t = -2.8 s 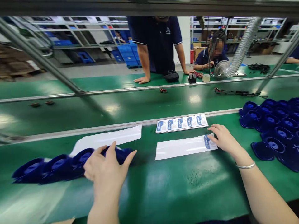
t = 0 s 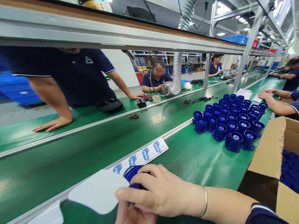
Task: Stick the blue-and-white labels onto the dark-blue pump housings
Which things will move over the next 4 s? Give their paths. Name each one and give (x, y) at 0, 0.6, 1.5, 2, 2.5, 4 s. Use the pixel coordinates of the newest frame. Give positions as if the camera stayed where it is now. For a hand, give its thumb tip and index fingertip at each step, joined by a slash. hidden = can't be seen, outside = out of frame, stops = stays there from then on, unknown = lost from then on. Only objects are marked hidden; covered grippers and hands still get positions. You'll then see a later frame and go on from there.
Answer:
blue-and-white label: (99, 191) (156, 177) (161, 171) (158, 178) outside outside
dark-blue pump housing: (135, 177) (133, 208) (124, 217) (132, 208) (126, 211) (140, 206)
left hand: (127, 190)/(138, 175) (123, 213)/(142, 192) (113, 209)/(144, 193) (120, 210)/(143, 194) (112, 213)/(143, 191) (128, 207)/(151, 197)
right hand: (132, 206)/(112, 197) (155, 175)/(161, 169) (159, 168)/(161, 166) (154, 182)/(159, 175) outside/(158, 206) outside

